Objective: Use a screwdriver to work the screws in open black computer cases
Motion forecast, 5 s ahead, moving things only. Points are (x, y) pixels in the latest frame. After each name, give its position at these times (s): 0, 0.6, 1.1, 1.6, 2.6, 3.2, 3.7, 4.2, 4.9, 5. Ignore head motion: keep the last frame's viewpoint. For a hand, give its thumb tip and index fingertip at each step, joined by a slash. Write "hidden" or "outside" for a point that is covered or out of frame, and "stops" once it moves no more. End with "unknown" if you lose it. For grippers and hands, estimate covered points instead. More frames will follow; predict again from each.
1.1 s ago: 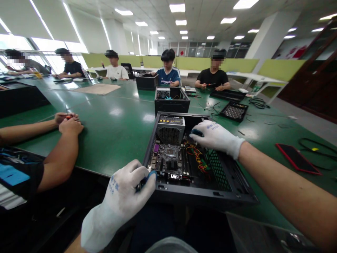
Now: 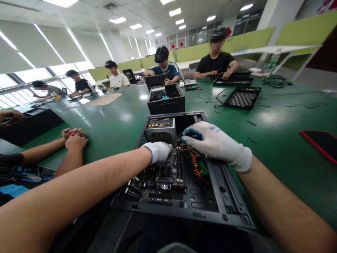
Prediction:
black computer case with dark motherboard: (178, 169) (178, 169) (178, 169) (178, 169) (178, 169) (176, 170) (160, 166) (109, 149) (74, 138) (74, 138)
left hand: (165, 162)/(170, 152) (165, 160)/(169, 153) (165, 160)/(169, 152) (164, 160)/(168, 152) (165, 164)/(168, 155) (183, 145)/(179, 146) (142, 187)/(139, 189) (106, 139)/(112, 138) (140, 172)/(142, 174) (141, 172)/(142, 175)
right hand: (183, 138)/(184, 137) (183, 140)/(184, 137) (182, 140)/(184, 138) (182, 140)/(184, 139) (182, 141)/(185, 140) (216, 155)/(219, 136) unknown

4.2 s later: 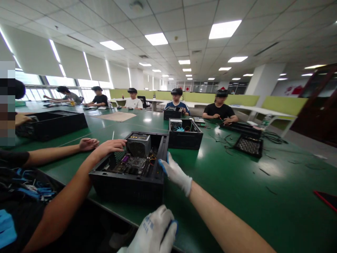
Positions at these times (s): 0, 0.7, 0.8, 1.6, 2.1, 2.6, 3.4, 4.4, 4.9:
black computer case with dark motherboard: (141, 169) (97, 147) stops
black computer case with green motherboard: (185, 134) (185, 134) (185, 134) (184, 139) (195, 166) (213, 195) (217, 205) (219, 210) (220, 211)
light blue CPU cooler fan: (181, 130) (181, 130) (181, 130) (181, 130) (181, 130) (181, 130) (181, 130) (203, 182) (209, 173)
left hand: (144, 159)/(147, 158) (165, 203)/(166, 207) (165, 204)/(165, 208) (164, 204)/(165, 206) (164, 203)/(163, 204) (184, 204)/(179, 212) (217, 246)/outside (216, 243)/(206, 251) (215, 243)/(207, 251)

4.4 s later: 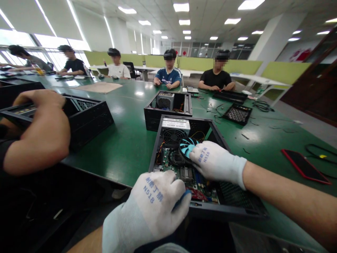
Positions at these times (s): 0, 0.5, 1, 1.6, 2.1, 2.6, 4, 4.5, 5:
light blue CPU cooler fan: (189, 148) (195, 140) (196, 139) (198, 138) stops
left hand: (186, 193)/(176, 199) (186, 193)/(178, 199) (185, 192)/(177, 198) (188, 167)/(188, 161) (177, 163)/(181, 155) (178, 160)/(182, 150) (181, 161)/(182, 152) (180, 161)/(181, 153) (180, 164)/(181, 152)
right hand: (195, 162)/(195, 161) (197, 144)/(200, 143) (196, 134)/(201, 135) (198, 136)/(202, 140) (199, 138)/(200, 138) (198, 139)/(199, 136) (199, 140)/(200, 140) stops

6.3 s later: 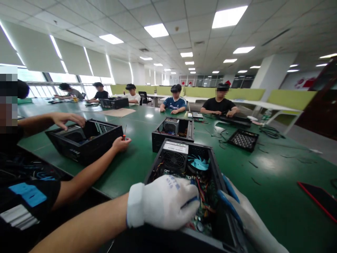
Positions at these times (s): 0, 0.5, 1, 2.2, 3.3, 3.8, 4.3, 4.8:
black computer case with green motherboard: (184, 193) (145, 179) (107, 167) (94, 139) stops
black computer case with brown expansion card: (174, 133) (174, 133) (174, 133) (180, 162) (194, 198) (197, 200) stops
black cooler fan with blue hub: hidden hidden hidden (169, 155) (169, 155) (173, 174) (190, 173) (197, 169)
left hand: (197, 202)/(190, 204) (134, 156)/(141, 155) (127, 186)/(125, 182) (163, 182)/(163, 172) (190, 245)/(176, 234) stops

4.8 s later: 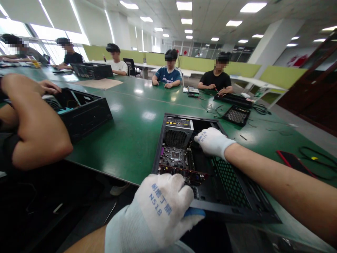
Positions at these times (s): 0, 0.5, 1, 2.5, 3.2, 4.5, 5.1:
black cooler fan with blue hub: (197, 143) (197, 139) (203, 138) stops
left hand: (198, 213)/(183, 203) (197, 211)/(182, 204) (186, 169)/(190, 165) (175, 157)/(176, 153) (174, 158)/(177, 153) (174, 158)/(176, 152) (176, 156)/(177, 150)
right hand: (202, 145)/(200, 144) (198, 136)/(203, 135) (206, 136)/(208, 138) (205, 139)/(205, 136) stops

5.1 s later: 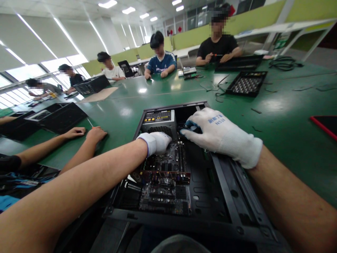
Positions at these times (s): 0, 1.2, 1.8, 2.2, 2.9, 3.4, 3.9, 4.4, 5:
black computer case with brown expansion card: (181, 170) (181, 170) (178, 168) (180, 162) (80, 148) (39, 139) stops
left hand: (166, 153)/(168, 146) (167, 161)/(170, 149) (179, 146)/(175, 140) (171, 144)/(169, 147) (135, 157)/(131, 150) (131, 136)/(129, 136) (182, 141)/(179, 141) (184, 142)/(182, 142) (184, 144)/(182, 143)
right hand: (182, 131)/(188, 125) (183, 132)/(188, 124) (210, 132)/(216, 115) (231, 161)/(228, 140) (125, 135)/(130, 122) (168, 137)/(170, 132) (188, 133)/(188, 131) (189, 141)/(186, 134) (188, 136)/(187, 132)

